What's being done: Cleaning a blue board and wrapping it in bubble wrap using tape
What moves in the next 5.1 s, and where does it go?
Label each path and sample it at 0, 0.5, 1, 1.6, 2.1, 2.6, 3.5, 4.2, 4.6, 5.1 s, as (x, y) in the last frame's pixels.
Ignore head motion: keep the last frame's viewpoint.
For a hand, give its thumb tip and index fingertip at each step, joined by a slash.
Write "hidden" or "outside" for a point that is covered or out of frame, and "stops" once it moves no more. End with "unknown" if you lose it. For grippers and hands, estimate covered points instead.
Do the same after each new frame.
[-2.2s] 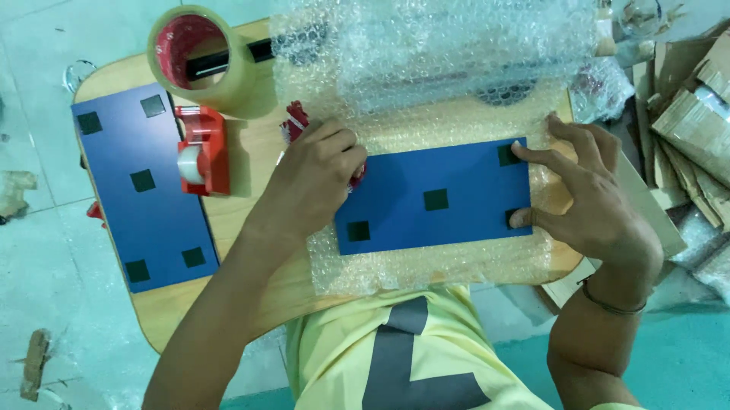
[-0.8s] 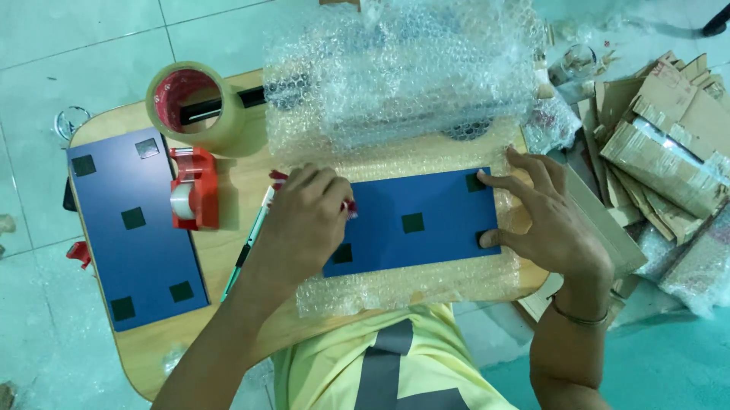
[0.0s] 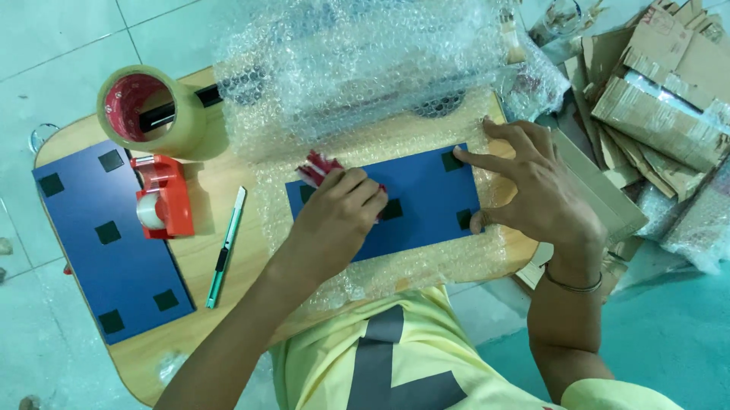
red and white checked cloth: (322, 171) (310, 197) (232, 188) (149, 292) (138, 322) stops
bubble wrap sheet: (399, 264) (399, 264) (399, 264) (399, 264) (399, 264) (399, 264) (413, 274) (400, 251) stops
left hand: (373, 210)/(383, 196) (353, 247)/(353, 250) (280, 231)/(303, 214) (166, 295)/(156, 274) (242, 290)/(207, 271) (337, 312)/(348, 288) (345, 292)/(351, 281) (329, 266)/(346, 248) (332, 260)/(348, 239) (335, 259)/(347, 242)
right hand: (474, 226)/(463, 157) (466, 233)/(463, 156) (465, 234)/(464, 151) (469, 236)/(471, 161) (430, 291)/(424, 251) (441, 270)/(443, 255) (615, 194)/outside (437, 305)/(434, 248) (444, 256)/(446, 247) (442, 279)/(445, 243)

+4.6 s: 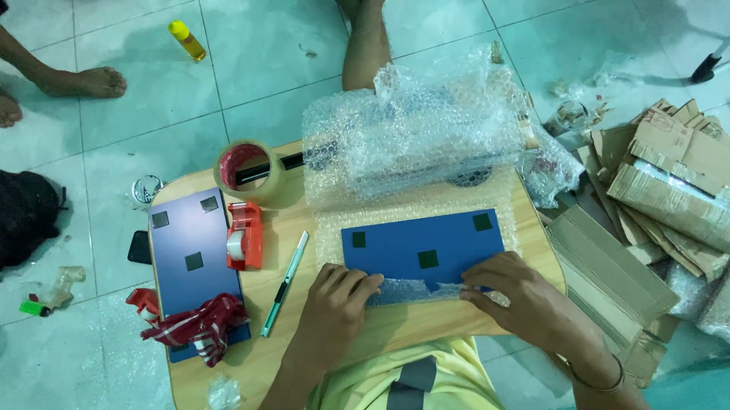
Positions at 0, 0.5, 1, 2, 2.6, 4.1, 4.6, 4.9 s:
left hand: (364, 295)/(379, 277) (367, 294)/(378, 278) (365, 289)/(374, 276) (365, 291)/(372, 274) (363, 294)/(368, 278) (365, 292)/(374, 276) (400, 278)/(397, 267) (388, 279)/(394, 264)
right hand: (465, 300)/(467, 293) (462, 321)/(466, 290) (478, 294)/(471, 275) (475, 290)/(471, 276) (474, 293)/(468, 283) (459, 287)/(465, 288) (456, 280)/(466, 275) (460, 282)/(463, 261)

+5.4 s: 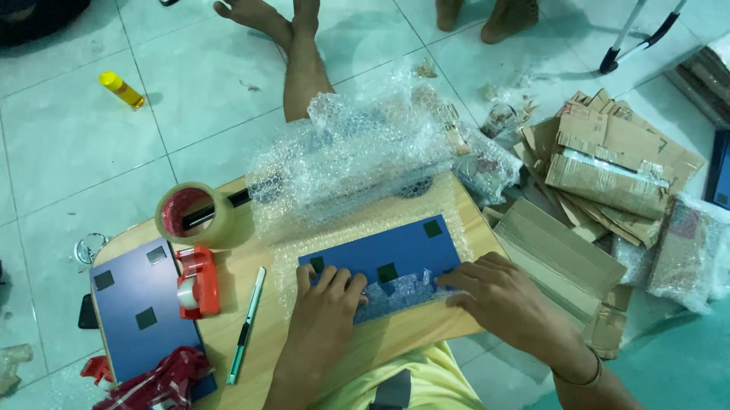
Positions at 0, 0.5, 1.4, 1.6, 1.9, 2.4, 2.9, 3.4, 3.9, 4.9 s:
bubble wrap sheet: (397, 293) (405, 294) (398, 285) (390, 290) (381, 294) (375, 292) (374, 294) (365, 291) (357, 300) (346, 309)
left hand: (359, 296)/(359, 287) (356, 301)/(358, 289) (357, 293)/(359, 287) (339, 294)/(358, 280) (343, 292)/(360, 285) (353, 286)/(356, 285) (358, 284)/(351, 278) (348, 279)/(354, 272) (336, 283)/(355, 268) (220, 294)/(188, 290)
right hand: (447, 302)/(441, 285) (445, 280)/(438, 270) (457, 267)/(440, 254) (426, 276)/(420, 253) (398, 286)/(400, 269) (398, 281)/(402, 273) (399, 276)/(401, 269) (383, 295)/(392, 262) (375, 283)/(379, 278) (379, 283)/(385, 280)

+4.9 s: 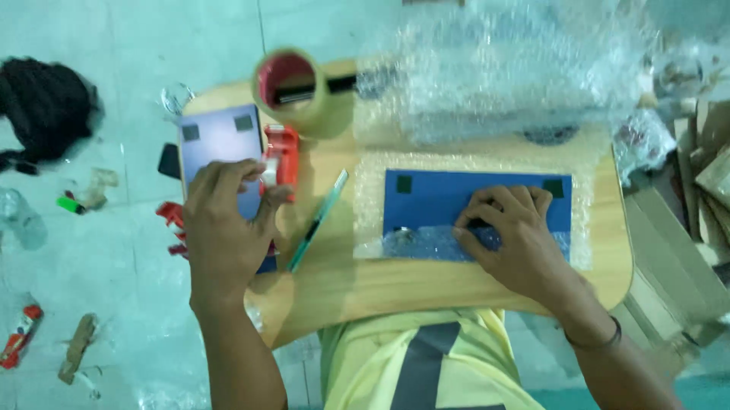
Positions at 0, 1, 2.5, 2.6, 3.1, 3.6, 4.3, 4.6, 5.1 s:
red tape dispenser: (279, 164) (414, 198) (423, 220) (427, 220) (429, 223) (330, 180) (287, 183) stops
bubble wrap sheet: (439, 244) (471, 259) stops
small strip of clear tape: hidden hidden hidden hidden (481, 235) (482, 215) (437, 232) (446, 236) (428, 238)
left hand: (298, 184)/(266, 169) (381, 238)/(401, 181) (375, 252)/(413, 197) (378, 252)/(417, 194) (385, 252)/(421, 198) (325, 215)/(308, 159) (429, 263)/(414, 195) (442, 238)/(440, 223) (421, 247)/(423, 233)
right hand: (458, 226)/(465, 224) (431, 220)/(436, 200) (474, 239)/(482, 239) (480, 235)/(487, 233) (476, 234)/(482, 233) (523, 229)/(505, 219) (454, 250)/(485, 171) (452, 253)/(488, 173) (442, 266)/(481, 196)

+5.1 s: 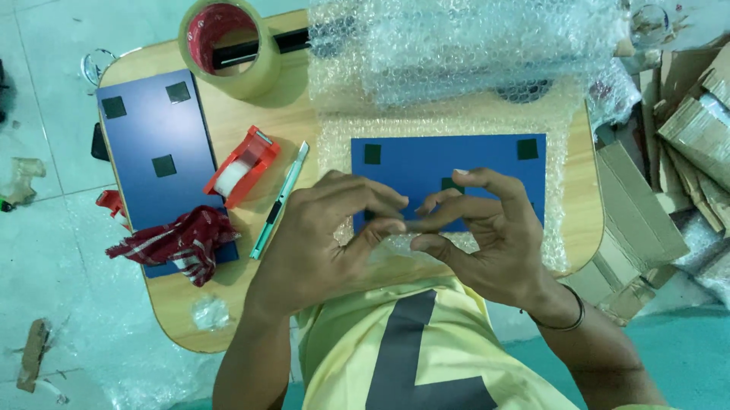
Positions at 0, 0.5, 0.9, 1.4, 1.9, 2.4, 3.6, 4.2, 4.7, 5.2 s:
bubble wrap sheet: (405, 248) (405, 248) (406, 226) (397, 217) (393, 223) (396, 223) (405, 218) (402, 222) (399, 228) (408, 232)
small strip of clear tape: (405, 223) (366, 216) (367, 204) (369, 183) (376, 206) (372, 202) (373, 193) (375, 199) stops
left hand: (398, 235)/(400, 219) (372, 283)/(354, 237) (359, 248)/(363, 212) (336, 222)/(359, 177) (357, 211)/(356, 208) (351, 199)/(363, 194) (366, 181)/(358, 174) (363, 182)/(360, 173) (362, 173)/(362, 172) (348, 178)/(331, 180)
right hand: (422, 249)/(462, 173) (412, 273)/(411, 222) (416, 227)/(423, 215) (420, 223)/(383, 204) (413, 224)/(399, 211) (411, 222)/(394, 203) (413, 219)/(412, 182) stops

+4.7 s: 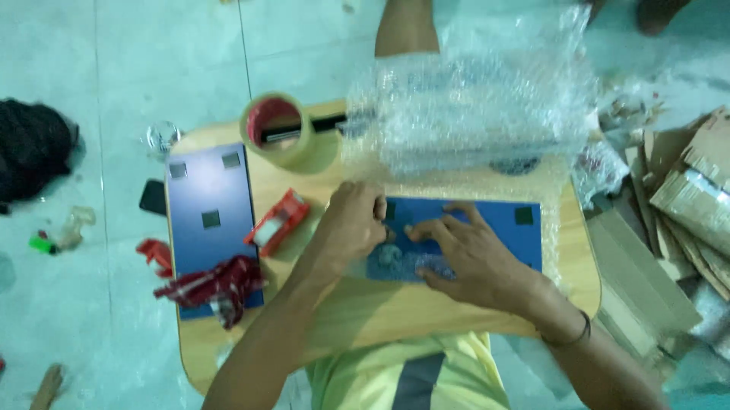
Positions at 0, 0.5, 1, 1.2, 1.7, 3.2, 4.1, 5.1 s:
red tape dispenser: (277, 222) (277, 222) (283, 224) (335, 224) (397, 226) (395, 242) (399, 248) (388, 252)
bubble wrap sheet: (411, 265) (419, 267) (444, 262) stops
left hand: (377, 221)/(377, 221) (366, 224)/(352, 225) (298, 238)/(280, 211) (341, 250)/(333, 204) (402, 250)/(397, 199) (396, 261)/(396, 213) (398, 269)/(398, 221) (392, 275)/(390, 221)
right hand: (421, 264)/(417, 233) (423, 261)/(417, 233) (418, 234)/(411, 227) (421, 219)/(416, 209) (414, 239)/(413, 200) (449, 242)/(466, 242) (444, 244)/(451, 248) (449, 240)/(463, 244)

